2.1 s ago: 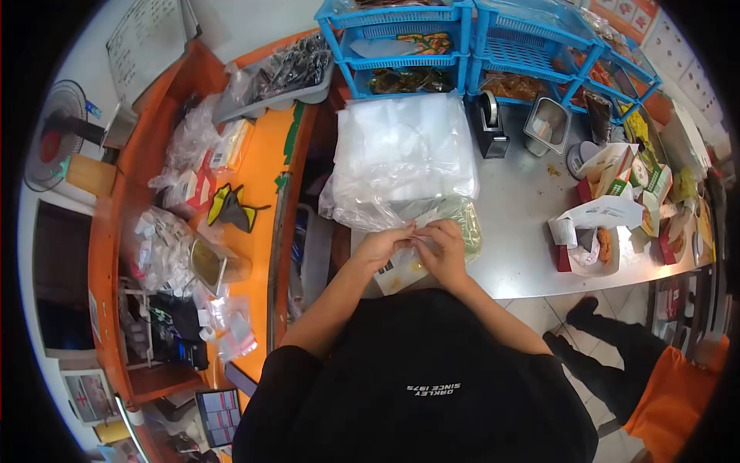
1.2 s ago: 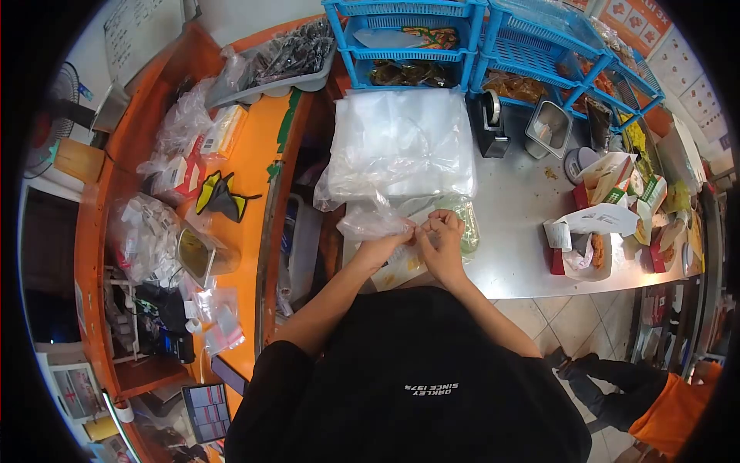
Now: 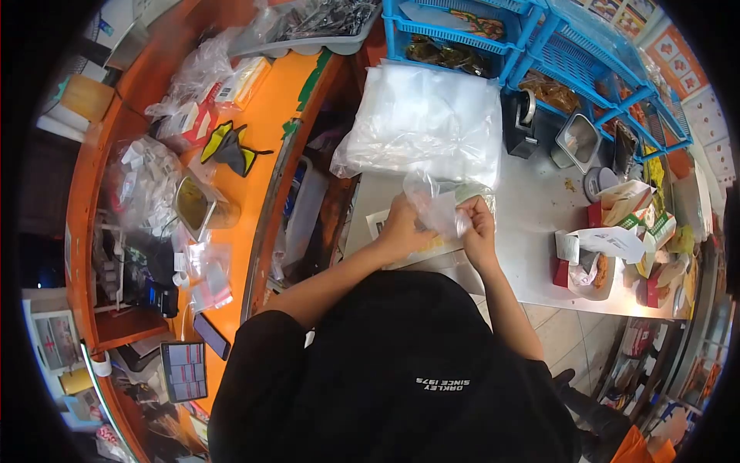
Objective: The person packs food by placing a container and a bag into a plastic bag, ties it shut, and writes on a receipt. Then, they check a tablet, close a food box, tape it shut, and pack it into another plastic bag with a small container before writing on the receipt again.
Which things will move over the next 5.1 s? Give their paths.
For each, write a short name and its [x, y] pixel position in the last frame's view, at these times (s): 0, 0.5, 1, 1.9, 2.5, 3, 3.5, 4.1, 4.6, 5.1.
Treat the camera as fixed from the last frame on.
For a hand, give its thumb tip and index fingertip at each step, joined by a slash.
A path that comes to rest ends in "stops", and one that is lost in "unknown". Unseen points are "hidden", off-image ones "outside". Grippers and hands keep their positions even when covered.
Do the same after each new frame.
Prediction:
clear plastic bag with food box and green container: [430, 222] [431, 229] [438, 233] [429, 244] [411, 236] [393, 244] [413, 231] [423, 220] [409, 233] [416, 228]
left hand: [435, 231]/[435, 205] [424, 232]/[434, 214] [432, 252]/[438, 218] [403, 265]/[401, 245] [324, 278]/[296, 254] [186, 371]/[184, 393] [191, 380]/[178, 388] [205, 384]/[205, 388] [201, 368]/[193, 382] [202, 367]/[194, 380]
right hand: [458, 207]/[459, 209] [455, 218]/[458, 218] [472, 230]/[481, 195] [446, 265]/[417, 239] [434, 223]/[450, 209] [445, 210]/[453, 197] [457, 197]/[463, 181] [469, 191]/[476, 178] [453, 201]/[463, 188] [454, 201]/[471, 189]

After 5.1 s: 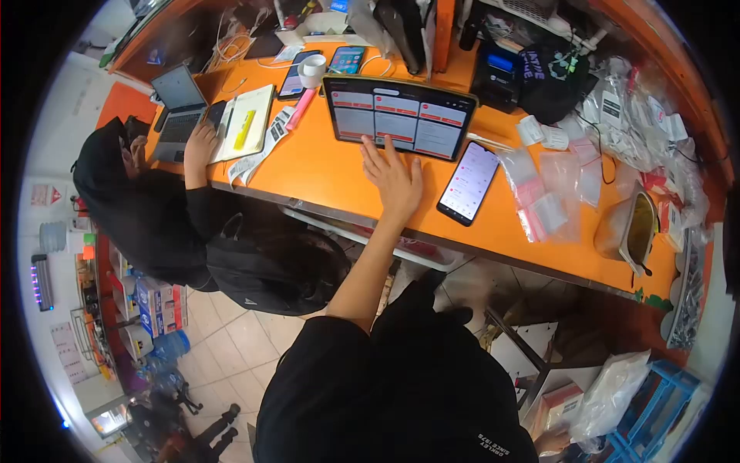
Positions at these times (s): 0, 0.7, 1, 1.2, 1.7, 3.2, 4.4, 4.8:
clear plastic bag with food box and green container: [560, 410] [561, 428] [574, 428] [644, 386] [676, 241] [668, 235] stops
left hand: [416, 158]/[385, 136] [556, 432]/[580, 421] [589, 430]/[592, 426] [657, 382]/[657, 375] [681, 237]/[680, 224] [568, 450]/[584, 445] [532, 443]/[552, 442] [532, 443]/[552, 441]
right hand: [564, 422]/[566, 428] [553, 450]/[566, 456] outside [520, 460]/[523, 460] [557, 451]/[560, 454] [542, 455]/[547, 449] outside outside/[533, 458]

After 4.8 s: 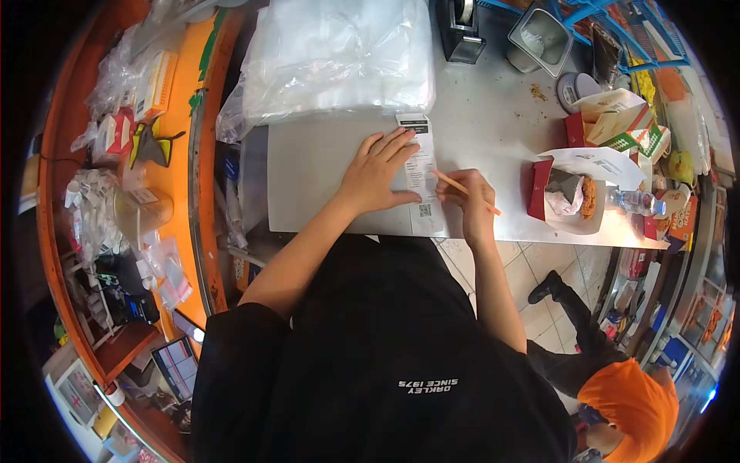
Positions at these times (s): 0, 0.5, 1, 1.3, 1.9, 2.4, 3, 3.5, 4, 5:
red and white fried chicken box: [571, 191] [571, 191] [571, 191] [571, 190] [508, 139] [498, 133] stops
orange pen: [466, 192] [454, 196] [453, 209] [547, 206] [439, 182] [471, 225] [457, 209] [446, 210] [450, 217] [443, 216]
right hand: [476, 166]/[455, 177] [430, 174]/[434, 179] [437, 181]/[443, 184] [547, 200]/[547, 188] [465, 160]/[470, 146] [466, 191]/[451, 195] [434, 186]/[439, 192] [428, 188]/[434, 196] [433, 191]/[439, 200] [431, 191]/[439, 194]

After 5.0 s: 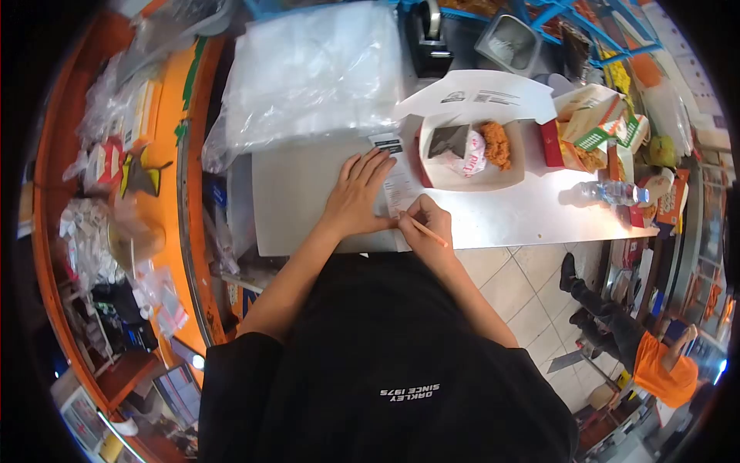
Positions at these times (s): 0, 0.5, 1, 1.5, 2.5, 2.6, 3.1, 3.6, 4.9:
red and white fried chicken box: [472, 144] [472, 144] [472, 148] [467, 161] [477, 162] [477, 162] [470, 160] [460, 182] [452, 170]
long paper receipt: hidden [397, 193] [393, 219] [393, 219] [368, 197] [366, 196] [369, 188] stops
orange pen: [424, 229] [537, 51] [506, 51] stops
right hand: [409, 206]/[417, 209] [537, 31]/[537, 37] [549, 120]/[551, 109] [544, 147]/[543, 138] [371, 109]/[369, 104] [377, 111]/[374, 106] [584, 146]/[549, 149] [507, 199]/[533, 194] [474, 101]/[483, 87]

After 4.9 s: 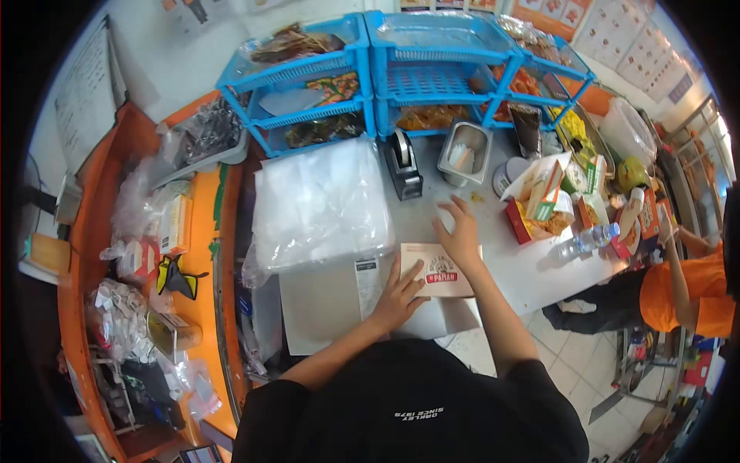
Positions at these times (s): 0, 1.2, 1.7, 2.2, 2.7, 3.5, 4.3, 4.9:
long paper receipt: [369, 287] [369, 287] [369, 287] [369, 276] [373, 308] [377, 289] [438, 270] [448, 266]
left hand: [426, 297]/[420, 281] [440, 296]/[451, 284] [450, 295]/[446, 291] [372, 273]/[353, 262] [358, 275]/[357, 270] [375, 274]/[374, 265] [388, 247]/[389, 248] [428, 268]/[426, 252]
right hand: [441, 215]/[446, 201] [451, 297]/[487, 277] [484, 300]/[511, 273] [473, 235]/[474, 218] [410, 182]/[410, 185] [409, 168]/[417, 163] [466, 278]/[457, 236] [482, 263]/[480, 232]

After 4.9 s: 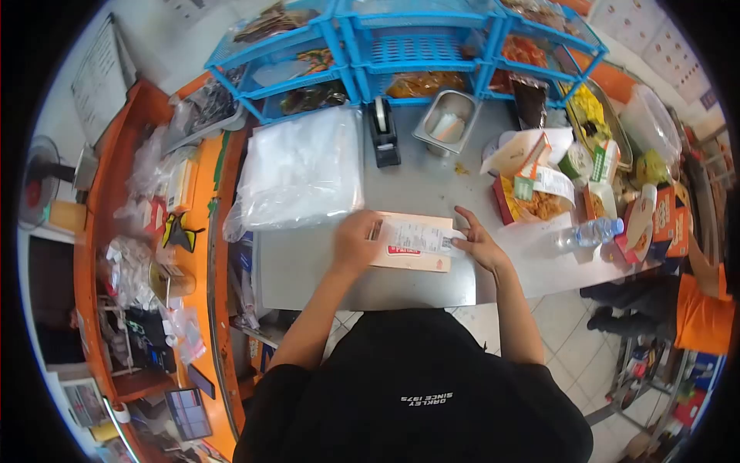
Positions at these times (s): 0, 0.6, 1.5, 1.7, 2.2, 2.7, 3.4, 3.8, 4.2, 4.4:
red and white fried chicken box: [410, 242] [420, 242] [340, 242] stops
long paper receipt: [416, 237] [421, 243] [315, 241] stops
small clear plastic bag: hidden hidden [152, 332] [150, 327] [99, 342] [133, 303] [330, 264] [350, 272] [365, 297] [349, 249]
left hand: [386, 236]/[384, 219] [450, 276]/[481, 239] [208, 311]/[197, 305] [167, 325]/[162, 327] [114, 342]/[119, 343] [167, 281]/[164, 273] [334, 229]/[343, 250] [349, 217]/[326, 227] [363, 250]/[350, 257] [344, 244]/[333, 249]
right hand: [451, 239]/[457, 206] [470, 248]/[472, 261] [299, 258]/[304, 262] [226, 298]/[231, 300] [166, 314]/[165, 307] [185, 296]/[187, 296] [368, 203]/[367, 211] [369, 239]/[383, 248] [379, 247]/[406, 259] [397, 235]/[410, 242]

